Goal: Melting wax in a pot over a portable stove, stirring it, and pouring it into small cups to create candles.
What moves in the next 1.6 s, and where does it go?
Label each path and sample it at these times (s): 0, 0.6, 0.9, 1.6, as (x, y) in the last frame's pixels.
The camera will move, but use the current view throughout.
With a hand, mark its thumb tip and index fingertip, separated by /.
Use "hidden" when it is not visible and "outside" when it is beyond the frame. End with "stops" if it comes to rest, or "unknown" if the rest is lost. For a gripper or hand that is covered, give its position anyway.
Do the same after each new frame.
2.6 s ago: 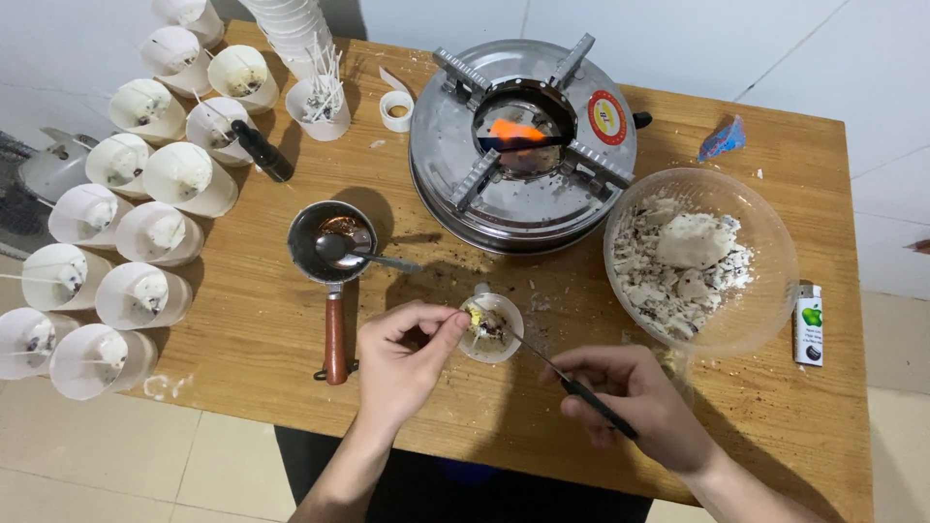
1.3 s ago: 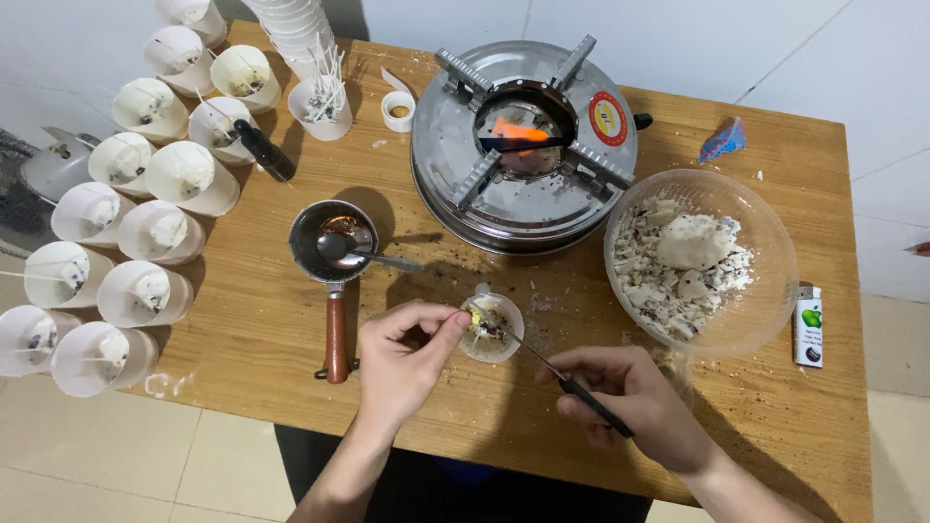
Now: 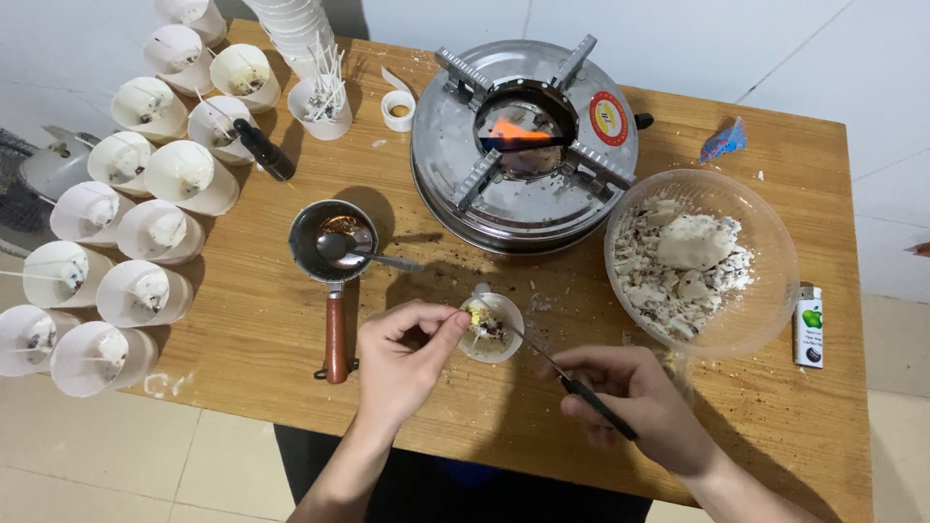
black-handled scissors: (570, 382) (561, 385) (565, 378) (718, 446)
yellow dried flower: (477, 314) (475, 315) (478, 314) (505, 422)
left hand: (465, 320)/(466, 318) (466, 320)/(467, 318) (467, 320)/(467, 318) (503, 430)/(495, 426)
right hand: (557, 405)/(538, 376) (548, 410)/(532, 382) (552, 401)/(536, 377) (692, 481)/(721, 445)

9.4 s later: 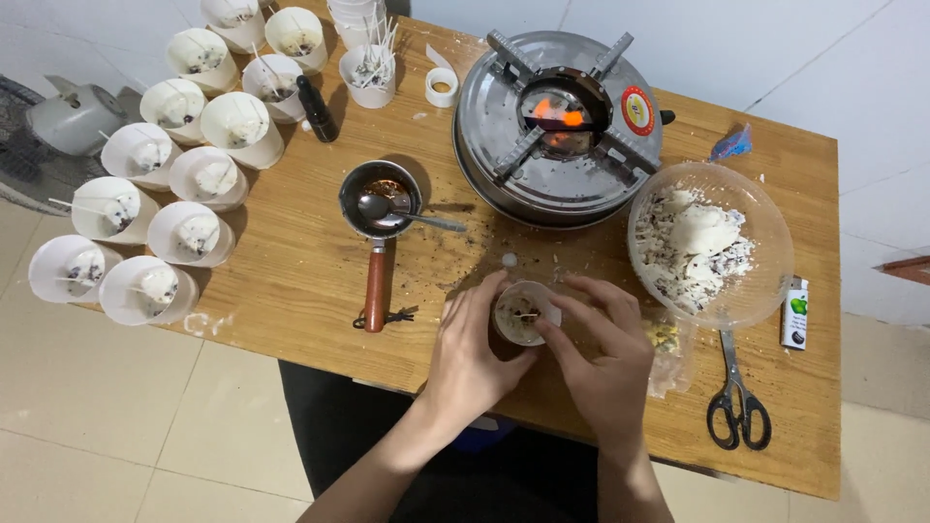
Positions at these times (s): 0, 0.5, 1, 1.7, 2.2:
white paper cup with wick and petals: (523, 314) (411, 296) (121, 28) outside outside
left hand: (533, 346)/(501, 276) (448, 325)/(374, 241) (177, 64)/outside outside outside
right hand: (540, 319)/(550, 295) (619, 329)/(632, 295) (662, 263)/(670, 256) (606, 300)/(603, 290) (591, 307)/(591, 296)

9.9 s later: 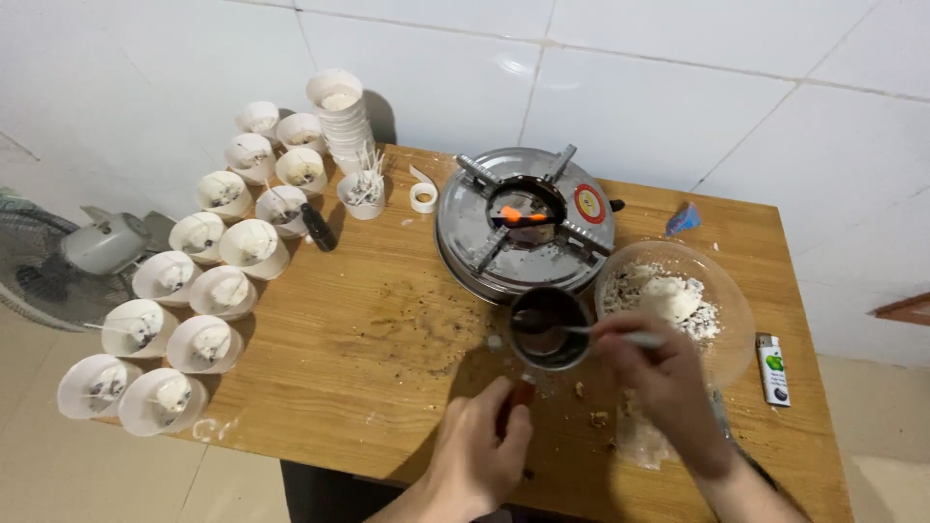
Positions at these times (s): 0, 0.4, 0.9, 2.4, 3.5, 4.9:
small metal pot with wooden handle: (549, 330) (658, 285) (618, 274) (624, 296) (627, 296) (623, 289)
metal spoon: (578, 330) (726, 301) (814, 293) (761, 303) (656, 329) (682, 318)
left hand: (521, 404)/(519, 422) (590, 351)/(572, 364) (563, 351)/(553, 368) (573, 366)/(562, 386) (581, 368)/(574, 388) (577, 363)/(574, 384)
right hand: (602, 343)/(591, 337) (753, 308)/(730, 309) (888, 305)/(880, 316) (814, 277)/(799, 293) (752, 361)/(721, 356) (728, 340)/(704, 332)

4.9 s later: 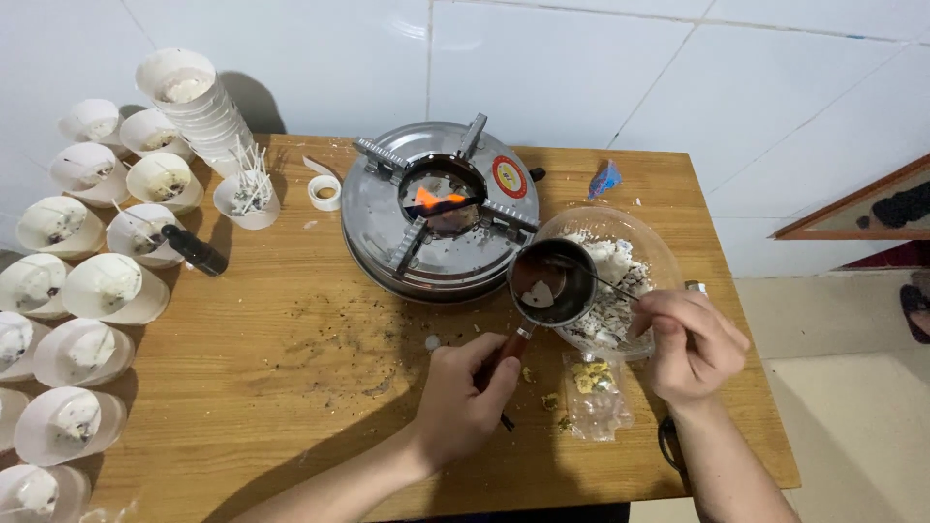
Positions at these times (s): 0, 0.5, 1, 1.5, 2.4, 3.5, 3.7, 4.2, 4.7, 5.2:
small metal pot with wooden handle: (554, 283) (529, 255) (381, 132) (392, 162) (253, 305) (238, 305) (235, 305) (239, 305) (222, 304) (360, 149)
metal spoon: (618, 289) (624, 288) (483, 151) (443, 151) (276, 328) (276, 328) (276, 328) (276, 328) (276, 328) (381, 194)
black dropper cap: (176, 235) (176, 235) (176, 235) (176, 235) (158, 239) (230, 244) (200, 228) (165, 216) (167, 243) (167, 243)
left hand: (519, 361)/(519, 383) (497, 339)/(500, 357) (353, 228)/(371, 234) (354, 249)/(354, 245) (249, 379)/(251, 385) (241, 385)/(246, 381) (241, 385)/(247, 382) (247, 384)/(252, 381) (237, 387)/(241, 387) (349, 249)/(346, 246)
right hand: (665, 311)/(641, 305) (674, 295)/(636, 295) (532, 151)/(510, 158) (490, 147)/(471, 146) (142, 232)/(135, 210) (209, 231)/(209, 232) (182, 215)/(182, 217) (157, 211)/(152, 208) (218, 270)/(182, 251) (366, 248)/(359, 220)

